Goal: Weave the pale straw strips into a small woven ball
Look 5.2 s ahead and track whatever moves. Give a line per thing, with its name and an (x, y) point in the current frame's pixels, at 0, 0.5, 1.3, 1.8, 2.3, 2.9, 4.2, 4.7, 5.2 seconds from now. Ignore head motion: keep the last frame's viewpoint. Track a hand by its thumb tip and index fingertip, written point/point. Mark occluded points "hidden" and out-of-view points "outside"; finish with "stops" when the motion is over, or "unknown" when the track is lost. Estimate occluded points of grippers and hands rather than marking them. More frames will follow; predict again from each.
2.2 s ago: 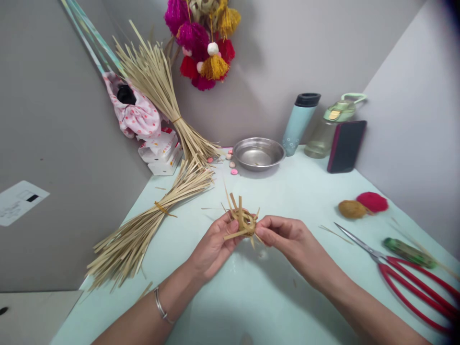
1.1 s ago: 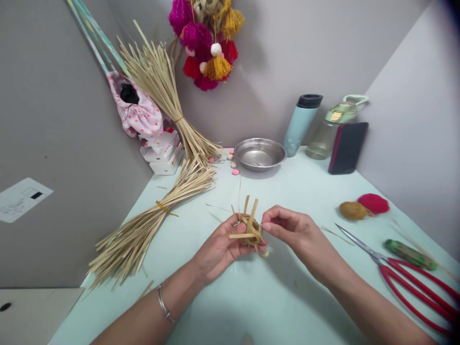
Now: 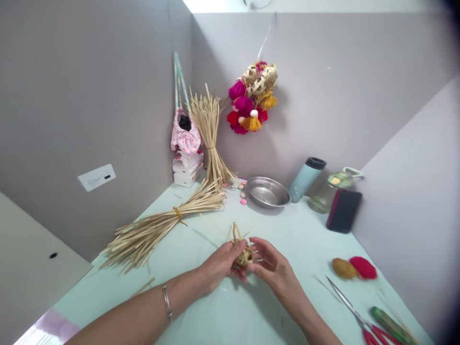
small woven straw ball: (244, 256) (241, 245) (247, 245) (250, 244) (251, 245) (251, 246) (250, 247) stops
left hand: (247, 239)/(252, 257) (250, 250)/(249, 241) (251, 260)/(248, 241) (247, 247)/(250, 237) (247, 249)/(249, 242) (249, 250)/(243, 246) (244, 237)/(243, 240) (247, 240)/(248, 239) (251, 248)/(249, 241)
right hand: (250, 261)/(251, 242) (251, 253)/(251, 242) (249, 251)/(250, 239) (254, 253)/(256, 240) (253, 249)/(255, 240) (252, 249)/(255, 242) (255, 248)/(255, 243) (257, 257)/(253, 247) (255, 252)/(255, 261)

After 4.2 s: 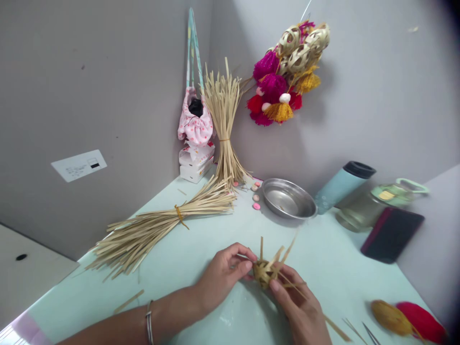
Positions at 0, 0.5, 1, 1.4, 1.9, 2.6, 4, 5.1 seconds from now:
small woven straw ball: (264, 274) (261, 274) (260, 277) (259, 273) (258, 269) (259, 271) (263, 276) (268, 289)
left hand: (257, 261)/(255, 262) (261, 267)/(261, 261) (266, 280)/(263, 263) (267, 280)/(260, 258) (265, 275)/(255, 255) (266, 278)/(257, 257) (271, 291)/(263, 261) (276, 308)/(270, 276)
right hand: (271, 278)/(270, 266) (273, 290)/(267, 274) (271, 285)/(270, 298) (270, 285)/(271, 301) (267, 289)/(269, 309) (266, 287)/(268, 308) (280, 283)/(275, 277) (278, 287)/(281, 301)

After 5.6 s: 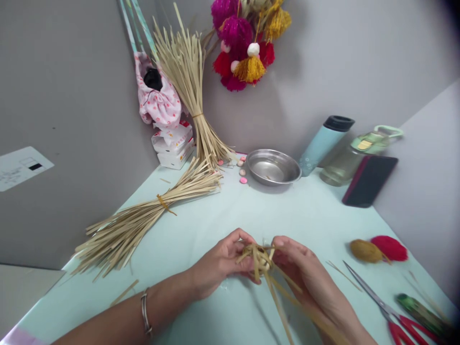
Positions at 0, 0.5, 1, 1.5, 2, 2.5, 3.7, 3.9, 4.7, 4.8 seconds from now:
small woven straw ball: (260, 259) (260, 246) (254, 244) (253, 248) (253, 250) (252, 249) (249, 241) (246, 236) (253, 241) (253, 242)
left hand: (263, 263)/(257, 249) (255, 257)/(248, 233) (248, 256)/(251, 242) (246, 257)/(250, 242) (248, 261)/(254, 245) (248, 257)/(252, 244) (245, 255)/(243, 241) (242, 251)/(240, 240) (246, 242)/(246, 232) (246, 239)/(247, 233)
right hand: (272, 240)/(275, 253) (275, 233)/(275, 241) (267, 238)/(269, 244) (264, 238)/(266, 248) (260, 241)/(265, 246) (264, 238)/(267, 244) (266, 243)/(268, 240) (267, 245)/(272, 248) (265, 239)/(265, 240) (266, 239)/(265, 241)

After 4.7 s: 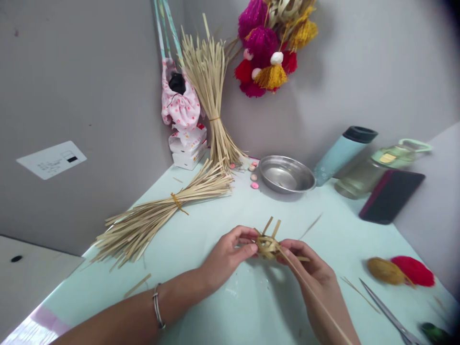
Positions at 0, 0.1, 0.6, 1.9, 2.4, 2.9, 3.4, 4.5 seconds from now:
small woven straw ball: (267, 248) (267, 249) (268, 250) (262, 250) (257, 237) (262, 245) stops
left hand: (260, 248)/(259, 238) (261, 245)/(261, 239) (262, 248)/(261, 241) (264, 265)/(260, 249) (258, 241)/(248, 232) (261, 246)/(254, 240) (262, 246)/(254, 242) (266, 250)/(254, 242)
right hand: (281, 247)/(279, 248) (281, 247)/(278, 249) (283, 246)/(284, 243) (273, 259)/(272, 260) (274, 269)/(270, 270) (274, 261)/(271, 250) (272, 259)/(269, 258) (270, 259)/(278, 268)

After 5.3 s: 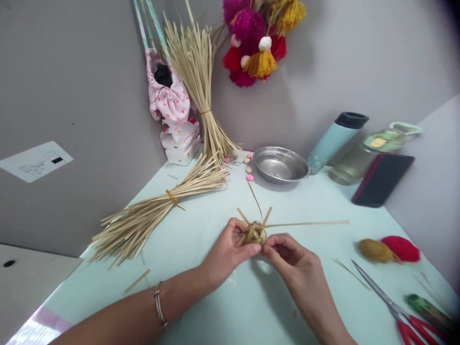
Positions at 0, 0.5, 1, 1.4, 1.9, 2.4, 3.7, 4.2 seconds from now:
small woven straw ball: (256, 235) (254, 233) (255, 233) (250, 229) (249, 223) (264, 258) (268, 260) (272, 261)
left hand: (264, 246)/(247, 232) (262, 240)/(245, 229) (262, 239)/(246, 230) (252, 228)/(247, 228) (240, 222)/(257, 224) (252, 260)/(275, 248) (269, 256)/(269, 249) (270, 261)/(269, 249)
right hand: (262, 244)/(266, 249) (262, 245)/(266, 250) (261, 247)/(262, 250) (256, 259)/(258, 265) (277, 234)/(266, 231) (286, 233)/(267, 237) (277, 233)/(281, 249) (278, 232)/(283, 249)

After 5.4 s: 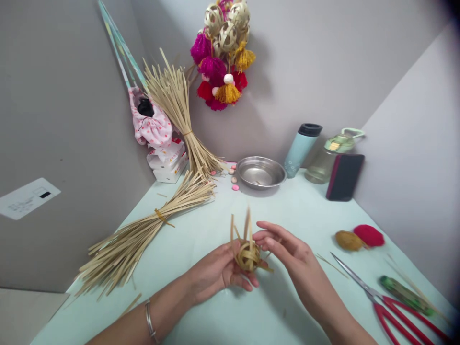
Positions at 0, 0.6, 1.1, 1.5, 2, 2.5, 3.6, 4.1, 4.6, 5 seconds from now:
small woven straw ball: (247, 256) (237, 242) (242, 247) (240, 247) (238, 244) (236, 240) (243, 247) (250, 271) (252, 273) (254, 273)
left hand: (239, 238)/(260, 250) (226, 227)/(248, 244) (231, 231)/(253, 242) (230, 230)/(255, 243) (229, 229)/(245, 238) (226, 228)/(244, 237) (236, 241)/(246, 235) (253, 264)/(260, 265) (256, 268)/(266, 262) (257, 264)/(266, 261)
right hand: (266, 235)/(258, 225) (257, 245)/(251, 244) (255, 242)/(252, 245) (253, 243)/(250, 244) (256, 241)/(252, 233) (257, 243)/(255, 246) (253, 245)/(247, 248) (252, 251)/(251, 260) (260, 241)/(263, 254) (263, 238)/(267, 251)

